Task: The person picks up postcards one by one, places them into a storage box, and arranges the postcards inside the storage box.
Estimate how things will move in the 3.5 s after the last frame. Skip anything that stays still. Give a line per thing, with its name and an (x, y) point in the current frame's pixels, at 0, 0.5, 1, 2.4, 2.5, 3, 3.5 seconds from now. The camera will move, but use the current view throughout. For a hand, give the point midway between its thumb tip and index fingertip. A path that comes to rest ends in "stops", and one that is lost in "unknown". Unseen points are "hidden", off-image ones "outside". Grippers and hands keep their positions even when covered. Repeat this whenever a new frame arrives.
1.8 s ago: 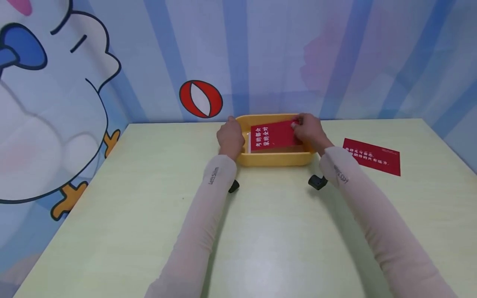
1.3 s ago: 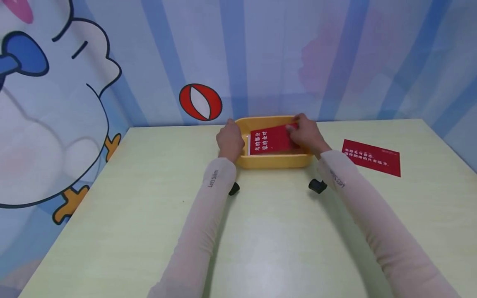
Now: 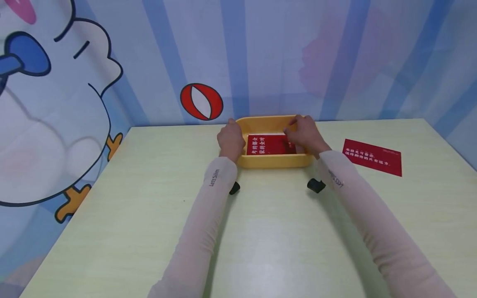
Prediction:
right hand: (283, 131) (285, 126) (290, 120) (320, 119) (324, 119) (348, 121) (355, 123)

